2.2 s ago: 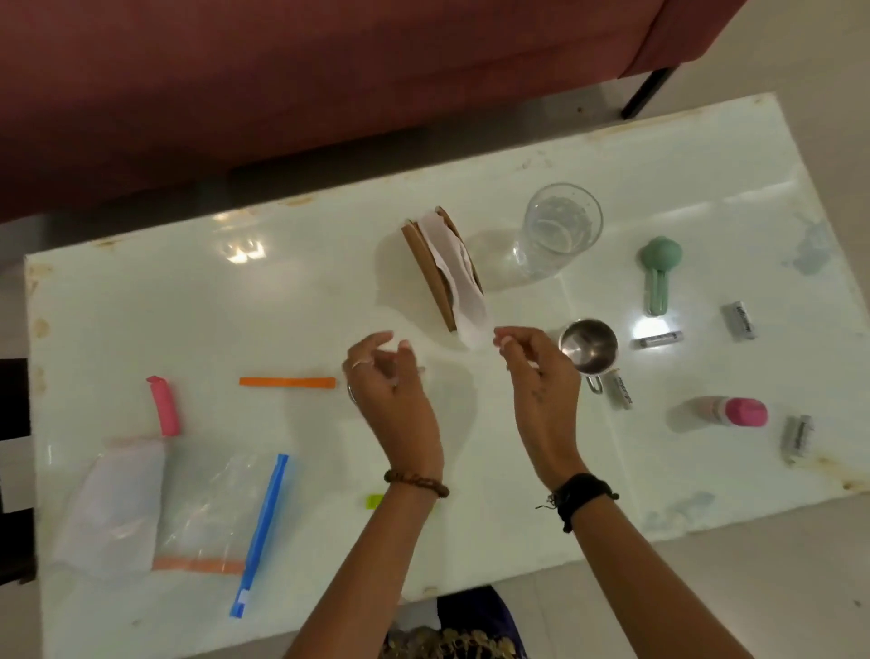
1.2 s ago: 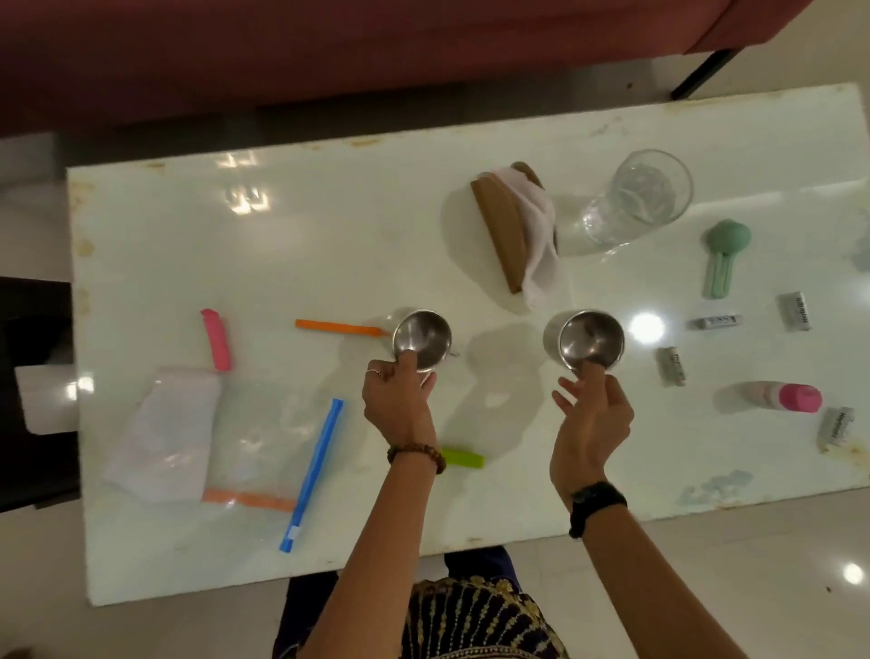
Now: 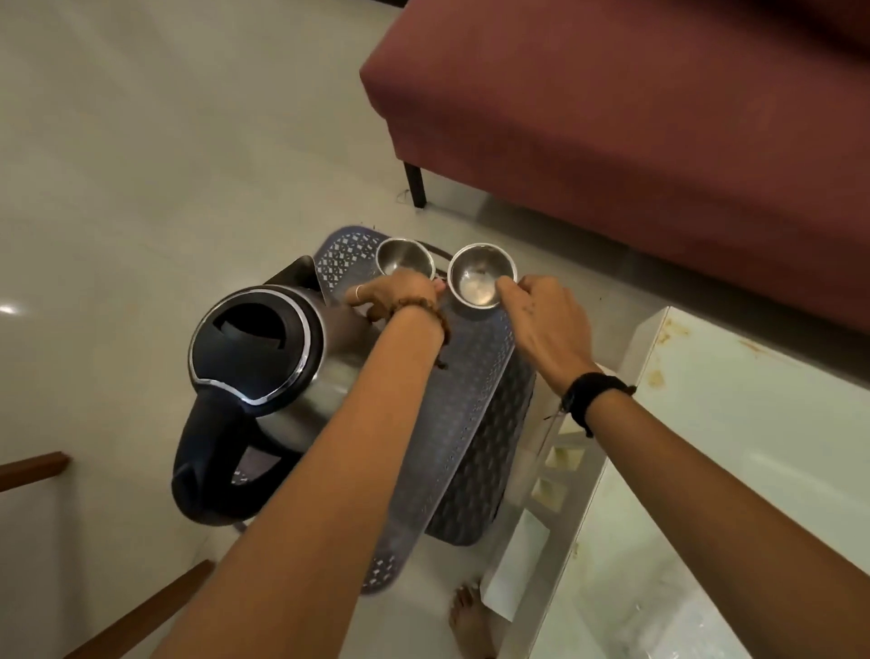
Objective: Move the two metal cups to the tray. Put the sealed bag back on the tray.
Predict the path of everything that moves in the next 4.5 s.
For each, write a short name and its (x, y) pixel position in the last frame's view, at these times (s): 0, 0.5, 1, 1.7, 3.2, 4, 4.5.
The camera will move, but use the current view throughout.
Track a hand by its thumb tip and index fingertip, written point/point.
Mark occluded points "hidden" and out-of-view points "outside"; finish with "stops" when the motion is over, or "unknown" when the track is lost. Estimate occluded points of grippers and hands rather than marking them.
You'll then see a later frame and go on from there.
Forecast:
small steel cup: (481, 276) (451, 305) (455, 311) stops
clear zip bag with blue seal: (666, 618) (666, 618) (666, 618) (666, 618) (762, 646) (833, 601) (518, 267)
right hand: (503, 277)/(514, 317) (466, 296)/(488, 319) (472, 312)/(486, 333) outside outside outside (570, 399)/(559, 400)

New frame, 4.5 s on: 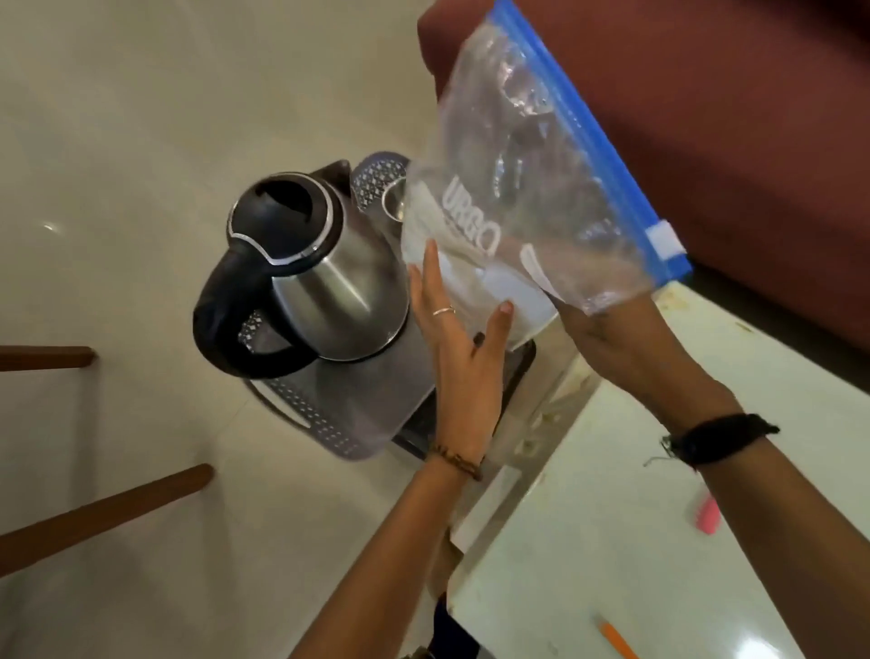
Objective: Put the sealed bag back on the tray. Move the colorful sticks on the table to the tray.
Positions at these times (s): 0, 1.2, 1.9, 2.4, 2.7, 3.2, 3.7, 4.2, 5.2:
clear zip bag with blue seal: (530, 190) (413, 176) (413, 190) stops
orange clip stick: (820, 594) (820, 594) (820, 594) (820, 594) (803, 581) (702, 574) (433, 348) (429, 341) (429, 341)
orange clip stick: (618, 641) (618, 641) (618, 641) (618, 641) (613, 639) (633, 559) (391, 339) (426, 334) (426, 334)
pink clip stick: (710, 514) (710, 514) (710, 514) (710, 514) (710, 514) (710, 514) (710, 514) (710, 514) (742, 526)
left hand: (513, 296)/(438, 232) (441, 260)/(378, 231) (523, 353)/(524, 331) outside outside (683, 554)/(674, 535) (403, 328)/(401, 299) (452, 378)/(463, 362) (722, 535)/(730, 521)
right hand: (553, 292)/(544, 297) (405, 233)/(411, 201) (533, 330)/(542, 306) outside (862, 648)/outside (743, 620)/(747, 621) (426, 359)/(434, 361) (472, 377)/(471, 373) outside

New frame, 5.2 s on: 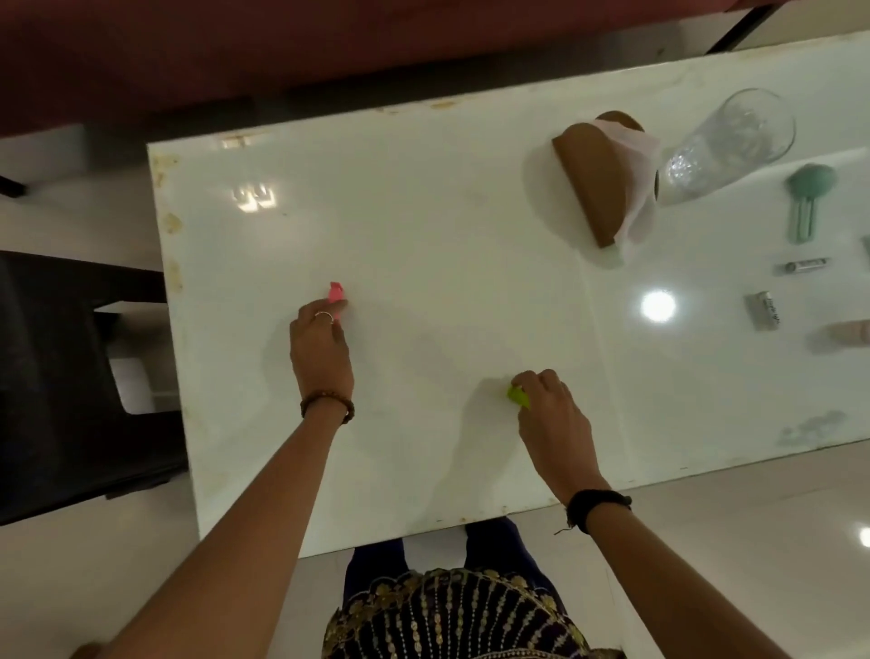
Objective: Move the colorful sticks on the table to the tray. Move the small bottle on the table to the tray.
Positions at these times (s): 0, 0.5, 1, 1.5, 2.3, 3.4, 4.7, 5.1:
pink clip stick: (336, 302) outside outside outside stops
lime green clip stick: (519, 395) (46, 393) outside outside stops
small silver battery-like cylinder: (805, 265) (805, 265) (805, 265) (805, 265) (805, 265) (599, 311) outside outside
small silver battery-like cylinder: (765, 310) hidden hidden hidden hidden (644, 308) outside hidden
left hand: (326, 322)/(335, 303) outside outside (84, 409)/(82, 394) (803, 355)/(831, 298) (603, 299)/(602, 295) outside (476, 303)/(479, 308)
right hand: (538, 408)/(518, 385) outside outside (110, 381)/(112, 372) (825, 348)/(827, 315) (632, 312)/(638, 291) outside (481, 302)/(486, 300)

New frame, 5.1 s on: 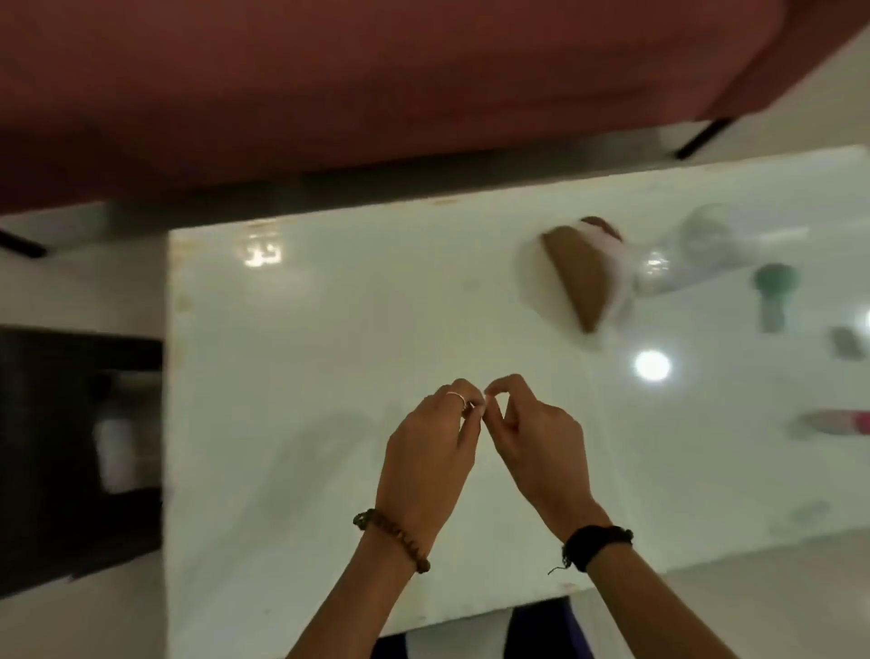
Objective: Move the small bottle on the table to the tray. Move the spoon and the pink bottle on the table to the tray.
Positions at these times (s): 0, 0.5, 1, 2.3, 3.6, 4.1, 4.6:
small silver battery-like cylinder: (847, 342) (847, 342) hidden outside hidden hidden hidden
mint green measuring spoon: (774, 292) (774, 292) (774, 292) (774, 292) (774, 292) (774, 292) (783, 317)
left hand: (481, 400)/(484, 403) outside (868, 348)/outside outside (607, 430)/(616, 431) (810, 365)/(850, 322) (773, 332)/(778, 325)
right hand: (485, 396)/(490, 392) outside outside outside (639, 424)/(634, 420) (839, 427)/(866, 443) (846, 407)/(861, 412)

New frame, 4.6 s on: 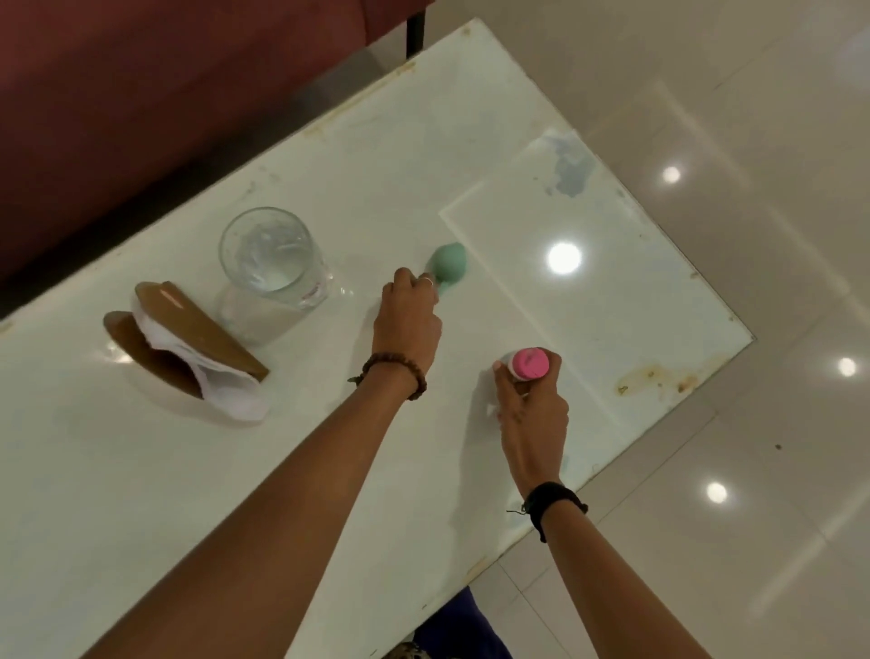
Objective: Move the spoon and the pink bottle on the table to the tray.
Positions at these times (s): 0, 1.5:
mint green measuring spoon: (443, 270) outside
small bottle with pink cap: (527, 364) outside
left hand: (419, 305)/(428, 290) outside
right hand: (502, 363)/(522, 358) outside

